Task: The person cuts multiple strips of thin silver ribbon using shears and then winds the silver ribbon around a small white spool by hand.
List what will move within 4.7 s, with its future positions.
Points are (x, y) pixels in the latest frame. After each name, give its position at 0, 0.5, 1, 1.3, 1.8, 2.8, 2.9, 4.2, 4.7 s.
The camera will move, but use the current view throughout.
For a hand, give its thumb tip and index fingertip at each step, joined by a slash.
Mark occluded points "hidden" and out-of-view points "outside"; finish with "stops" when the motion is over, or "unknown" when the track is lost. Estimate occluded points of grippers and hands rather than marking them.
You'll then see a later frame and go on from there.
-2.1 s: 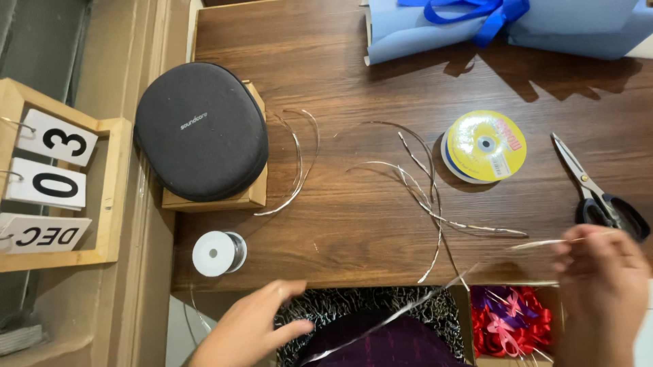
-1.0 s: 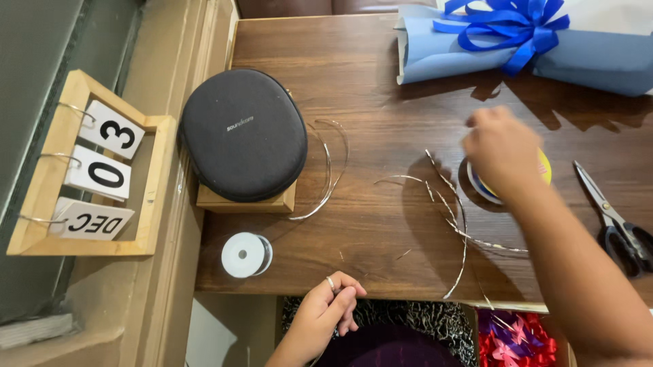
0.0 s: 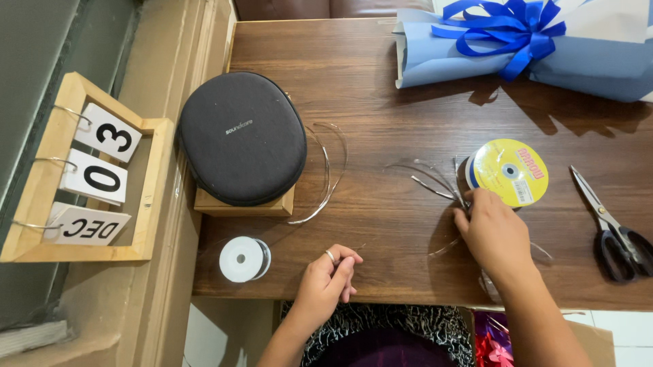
black-handled scissors: (606, 220) (606, 220) (606, 220) (606, 220) (606, 220) (606, 220) (606, 220) (546, 257) (509, 222)
bunch of silver ribbon strips: (456, 199) (388, 183) (359, 182) stops
silver ribbon strip: (379, 246) (367, 240) (431, 270) (458, 281) (460, 309) (406, 290) (414, 286) (490, 205) (491, 204)
left hand: (350, 261)/(360, 266) (349, 266)/(360, 270) (395, 283)/(405, 287) (425, 281)/(422, 283) (444, 305)/(440, 291) (382, 308)/(381, 317) (390, 299)/(390, 309) (451, 244)/(454, 256) (447, 262)/(450, 274)
right hand: (459, 214)/(470, 207) (377, 155)/(386, 161) (461, 216)/(438, 229) (497, 261)/(474, 268) (487, 310)/(469, 306) (580, 230)/(576, 233) (599, 209)/(599, 211) (510, 302)/(530, 289) (469, 245)/(497, 243)

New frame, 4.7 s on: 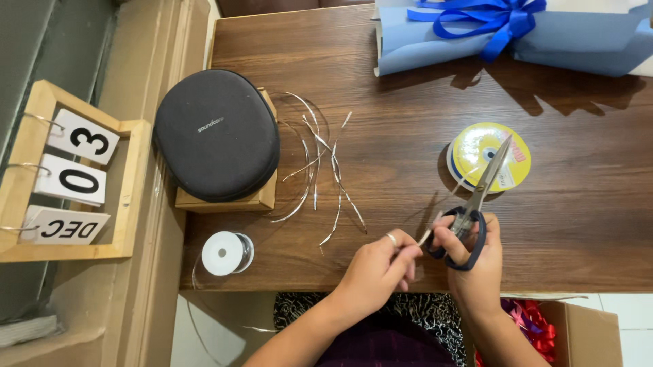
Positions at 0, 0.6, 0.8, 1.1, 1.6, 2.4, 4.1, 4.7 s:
black-handled scissors: (472, 206) (488, 200) (462, 194) (488, 236) (412, 260) (399, 251) (643, 266) (618, 254)
silver ribbon strip: (457, 189) (516, 175) (392, 235) (402, 125) (402, 135) (414, 162) (338, 109) (338, 109)
silver ribbon strip: hidden hidden hidden hidden hidden hidden (520, 250) (457, 206)
left hand: (414, 249)/(418, 259) (406, 254)/(406, 263) (387, 245)/(386, 256) (346, 217)/(352, 228) (360, 217)/(364, 227) (368, 226)/(370, 234) (391, 261)/(393, 267) (384, 242)/(386, 254)
right hand: (437, 230)/(466, 227) (446, 216)/(476, 217) (435, 215)/(459, 208) (474, 269)/(493, 244) (421, 304)/(419, 256) (407, 290)/(398, 250) (649, 260)/(631, 255) (613, 254)/(608, 239)

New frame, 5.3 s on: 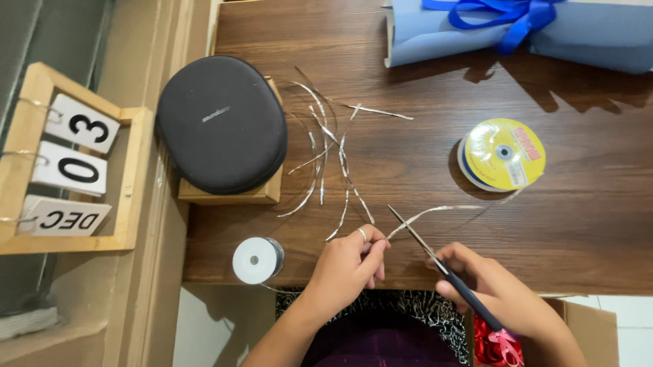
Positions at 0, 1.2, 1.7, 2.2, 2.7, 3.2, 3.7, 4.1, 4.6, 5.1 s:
black-handled scissors: (442, 267) (468, 255) (526, 244) (585, 232) (646, 220) (642, 241) (454, 293) (421, 274) (417, 271) (400, 275)
silver ribbon strip: (459, 207) (397, 137) stops
silver ribbon strip: hidden hidden hidden (520, 241) (512, 253) (462, 223) (439, 206) (435, 209) (422, 210) (405, 208)
left hand: (382, 246)/(386, 254) (416, 286)/(411, 279) (376, 272)/(363, 259) (388, 279)/(370, 257) (440, 285)/(437, 284) (396, 258)/(395, 263) (387, 242)/(386, 250) (382, 245)/(382, 252) (363, 263)/(364, 268) (360, 255)/(361, 262)
right hand: (436, 286)/(433, 273) (444, 273)/(458, 244) unknown

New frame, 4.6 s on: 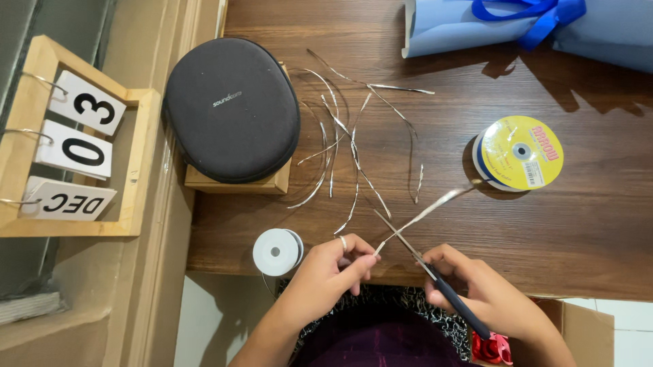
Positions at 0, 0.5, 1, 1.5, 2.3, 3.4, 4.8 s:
black-handled scissors: (428, 269) (409, 273) (421, 270) (456, 273) (641, 267) (535, 257) (433, 259)
silver ribbon strip: (434, 207) (416, 204) (427, 159) stops
silver ribbon strip: hidden hidden hidden hidden (489, 250) (396, 209) hidden
left hand: (373, 259)/(374, 265) (370, 251)/(371, 258) (376, 263)/(374, 271) (422, 295)/(416, 302) (367, 268)/(365, 269) (371, 228)/(372, 236) (413, 286)/(401, 279)
right hand: (424, 296)/(422, 277) (407, 300)/(406, 279) (418, 301)/(419, 273) (429, 298)/(440, 267) (616, 248)/(639, 220) (534, 279)/(512, 235) (412, 280)/(421, 251)

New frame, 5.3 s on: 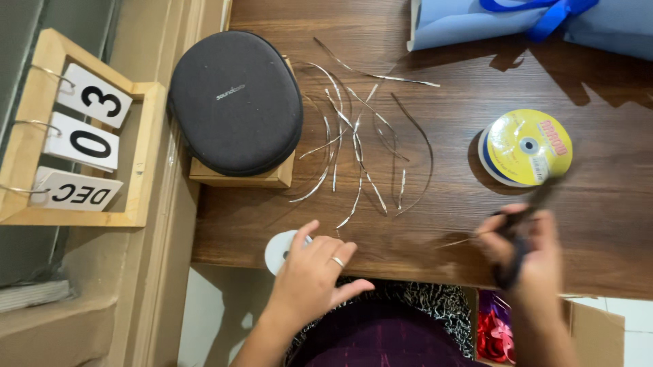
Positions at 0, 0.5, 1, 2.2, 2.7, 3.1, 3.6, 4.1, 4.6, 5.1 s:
black-handled scissors: (524, 222) hidden hidden (452, 281) (433, 267) (399, 272) (424, 268) (471, 265) (611, 258) (636, 262)
silver ribbon strip: (454, 243) (482, 245) (519, 249) (464, 213) (442, 201) (405, 210) (405, 154) stops
left hand: (376, 284)/(352, 250) (354, 275)/(325, 235) (412, 267)/(409, 269) (384, 247)/(387, 257) (375, 246)/(376, 257) (344, 258)/(344, 270) (383, 287)/(380, 288) (403, 285)/(396, 283) (361, 264)/(350, 254) (357, 256)/(352, 258)

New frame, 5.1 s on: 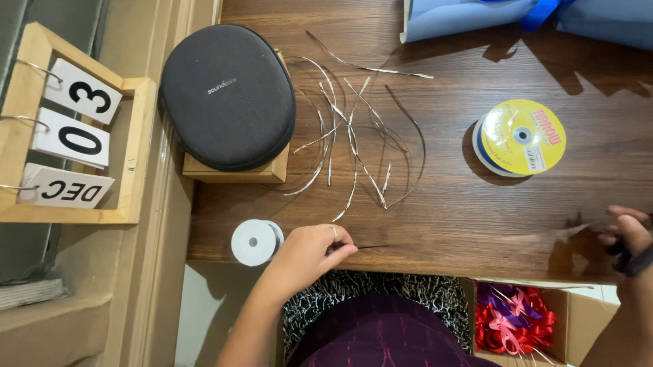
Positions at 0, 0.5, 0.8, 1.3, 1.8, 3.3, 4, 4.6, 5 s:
black-handled scissors: (633, 250) (506, 333) (426, 289) (412, 279) (402, 276) hidden hidden (566, 211) (566, 211)
small white spool of silver ribbon: (256, 242) (256, 242) (256, 242) (256, 242) (256, 242) (228, 256) (236, 248) (289, 243) (310, 263)
silver ribbon strip: (490, 239) (459, 242) (420, 221) (396, 184) stops
left hand: (354, 249)/(349, 252) (356, 246)/(351, 251) (360, 250)/(357, 259) (359, 246)/(364, 249) (366, 254)/(371, 257) (277, 255)/(245, 214) (300, 234)/(289, 181) (356, 237)/(322, 184) (371, 262)/(352, 203)
right hand: (624, 216)/(622, 213) (513, 352)/(483, 320) (431, 322)/(423, 297) (419, 310)/(413, 283) (403, 303)/(400, 275) unknown

